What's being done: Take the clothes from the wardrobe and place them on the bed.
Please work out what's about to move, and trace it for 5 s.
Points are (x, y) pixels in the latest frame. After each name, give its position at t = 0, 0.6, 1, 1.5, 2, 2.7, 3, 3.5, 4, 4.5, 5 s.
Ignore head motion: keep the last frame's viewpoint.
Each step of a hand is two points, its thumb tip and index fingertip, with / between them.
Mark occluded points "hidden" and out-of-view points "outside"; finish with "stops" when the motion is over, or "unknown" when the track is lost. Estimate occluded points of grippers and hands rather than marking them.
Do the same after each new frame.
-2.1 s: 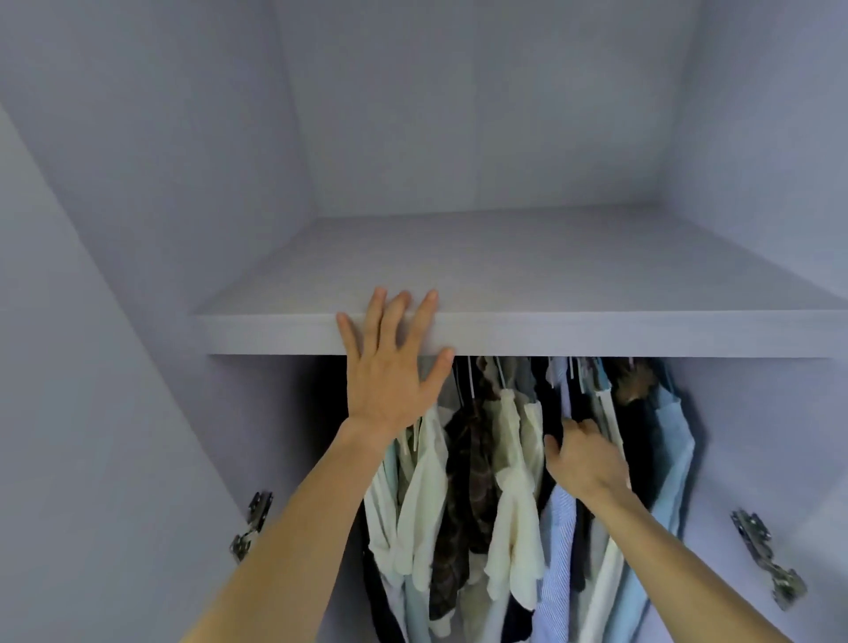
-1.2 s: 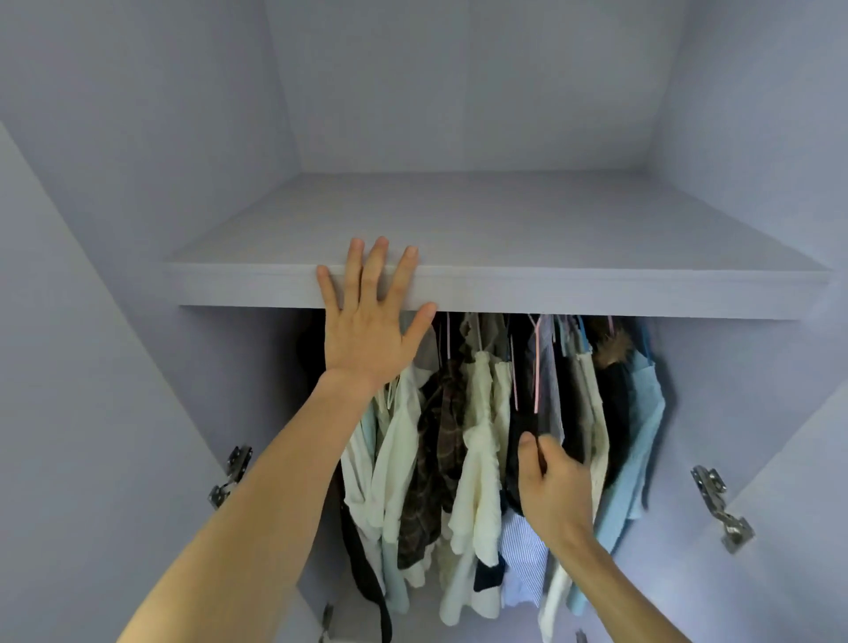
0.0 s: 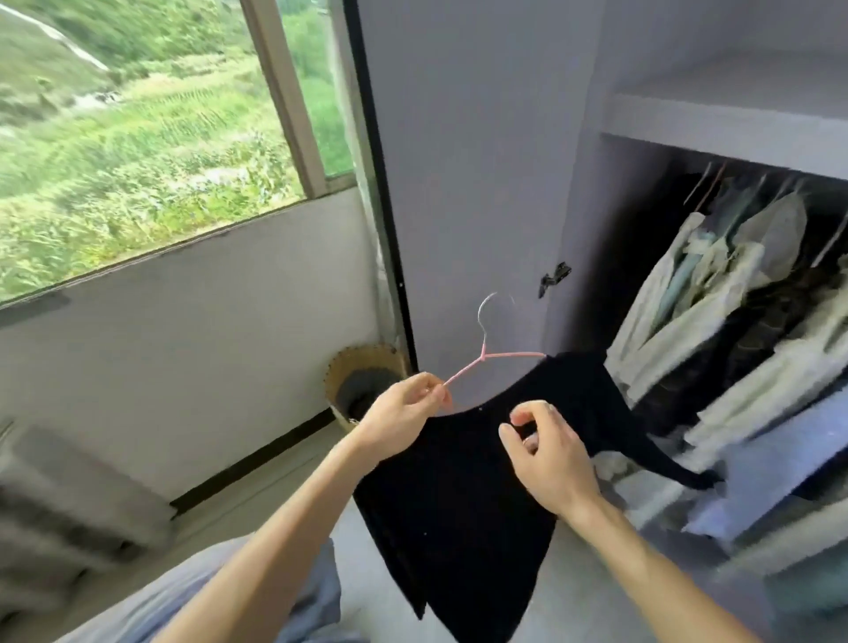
black top on pink hanger: (470, 504) outside outside outside outside outside outside outside stops
left hand: (444, 386)/(450, 407) outside outside unknown
right hand: (504, 427)/(512, 421) (314, 497)/(328, 479) outside outside outside outside outside outside (575, 362)/(565, 341) (725, 216)/(744, 179) (771, 159)/(818, 107)

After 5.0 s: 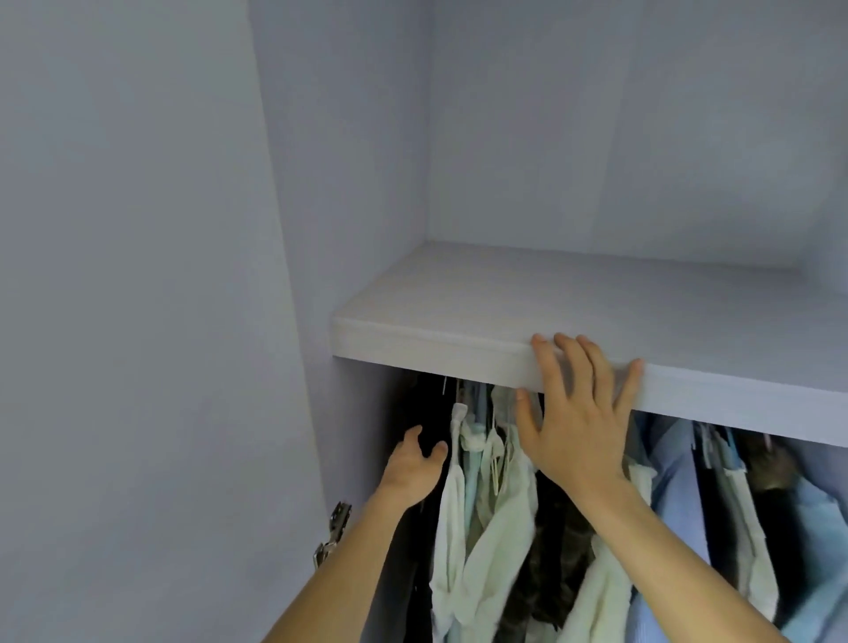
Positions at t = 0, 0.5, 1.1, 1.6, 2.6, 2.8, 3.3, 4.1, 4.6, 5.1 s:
dark trousers on white hanger: (421, 524) (423, 502) (419, 501) (420, 543) hidden hidden hidden hidden hidden hidden
left hand: (445, 439)/(419, 421) (426, 425)/(414, 414) (422, 391)/(419, 375) (408, 511)/(405, 482) unknown
right hand: (532, 387)/(550, 337) (532, 389)/(548, 336) (530, 379)/(546, 335) (529, 406)/(551, 344) unknown

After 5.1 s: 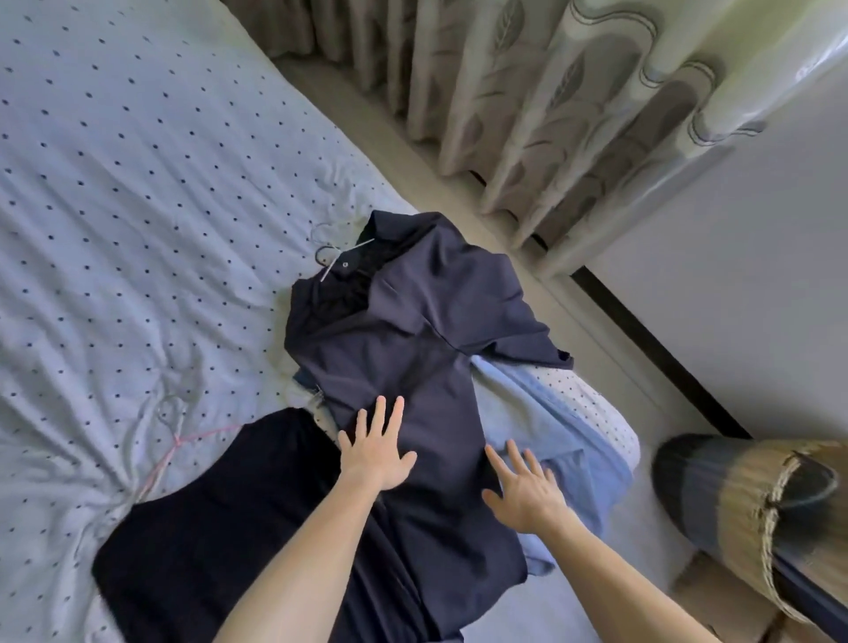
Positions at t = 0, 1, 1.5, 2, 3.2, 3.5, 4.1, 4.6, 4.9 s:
left hand: (412, 451)/(396, 398) outside unknown

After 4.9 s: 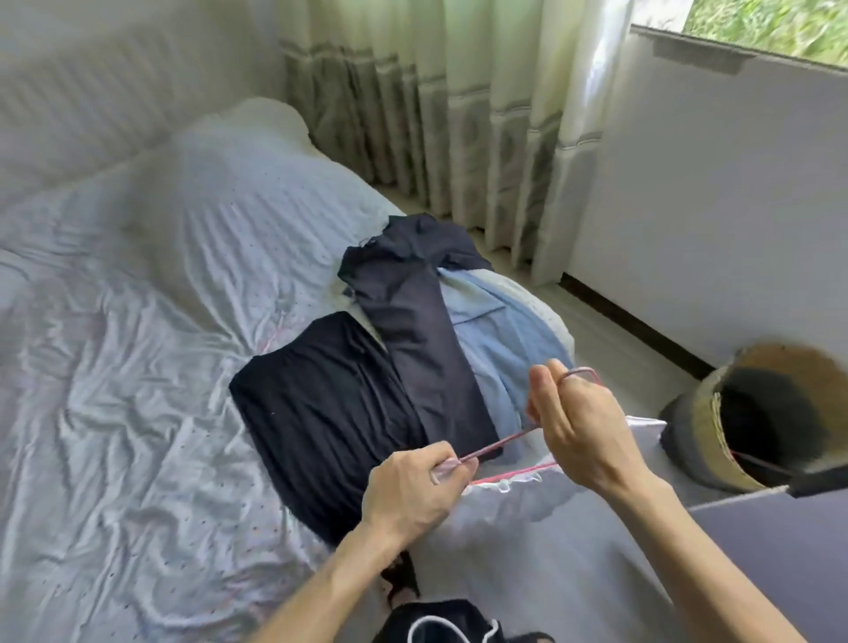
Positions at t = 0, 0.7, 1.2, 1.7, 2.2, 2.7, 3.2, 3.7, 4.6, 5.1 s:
white blouse on pink hanger: (523, 497) (319, 436) (299, 385) (298, 385) (328, 412) (346, 405) stops
left hand: (470, 455)/(439, 470) (200, 362)/(173, 394) (158, 280)/(145, 311) (202, 304)/(193, 329) (252, 348)/(245, 339) (299, 393)/(297, 394) (442, 311)/(453, 294) outside unknown
right hand: (539, 366)/(536, 406) (354, 328)/(356, 337) (326, 269)/(327, 280) (332, 337)/(339, 333) (335, 378)/(341, 361) (338, 352)/(345, 347) (504, 338)/(522, 317) unknown

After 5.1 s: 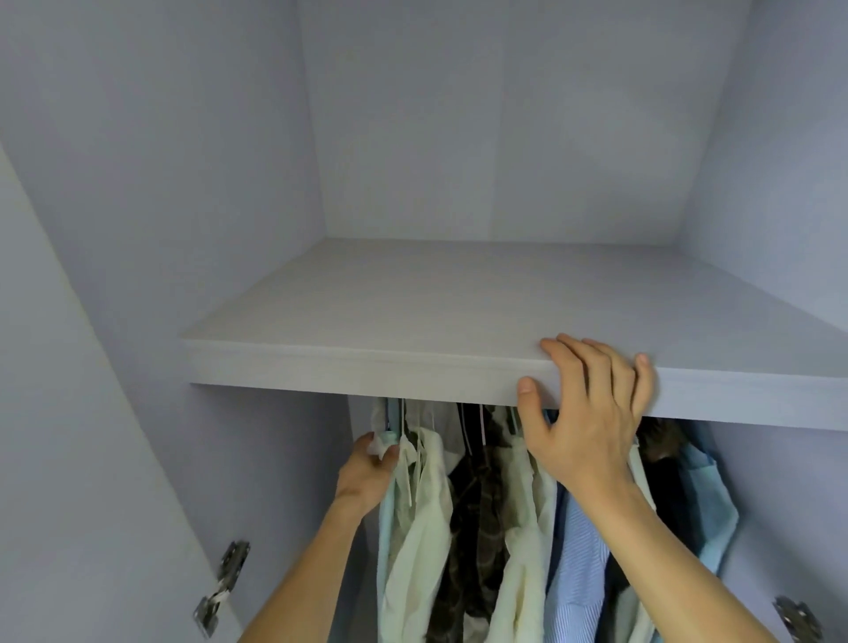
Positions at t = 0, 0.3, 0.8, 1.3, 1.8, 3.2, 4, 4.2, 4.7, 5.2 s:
light blue top on purple hanger: (386, 530) (377, 539) (371, 527) (331, 619) outside hidden hidden hidden hidden hidden
left hand: (395, 445)/(380, 437) (386, 445)/(375, 438) (362, 427)/(371, 433) (291, 569)/(293, 540) outside unknown
right hand: (533, 372)/(553, 340) (532, 367)/(551, 338) (531, 370)/(551, 342) (427, 531)/(436, 483) outside unknown

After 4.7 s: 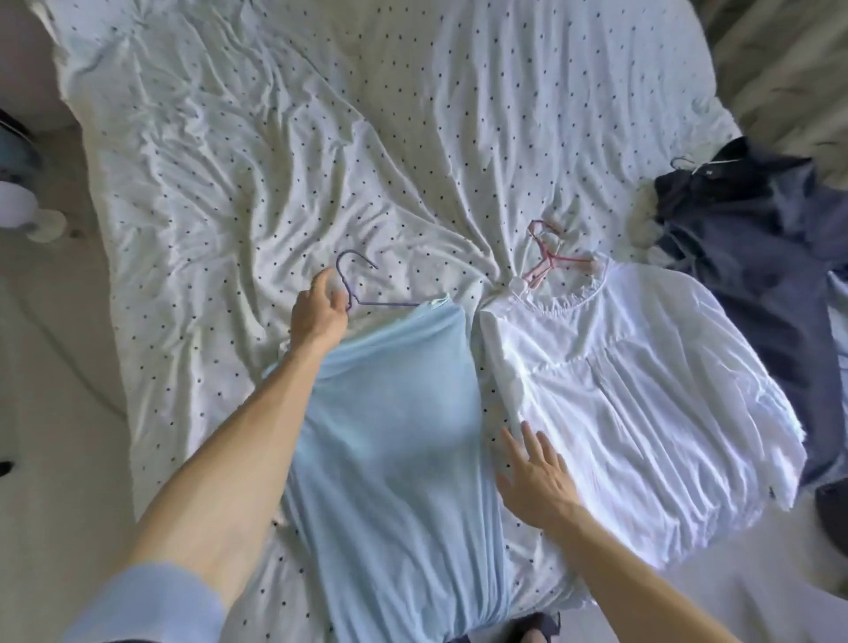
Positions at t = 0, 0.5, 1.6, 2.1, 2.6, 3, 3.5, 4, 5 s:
left hand: (335, 293)/(330, 277) (438, 487)/(425, 446) unknown
right hand: (501, 469)/(506, 423) (533, 489)/(532, 442) unknown

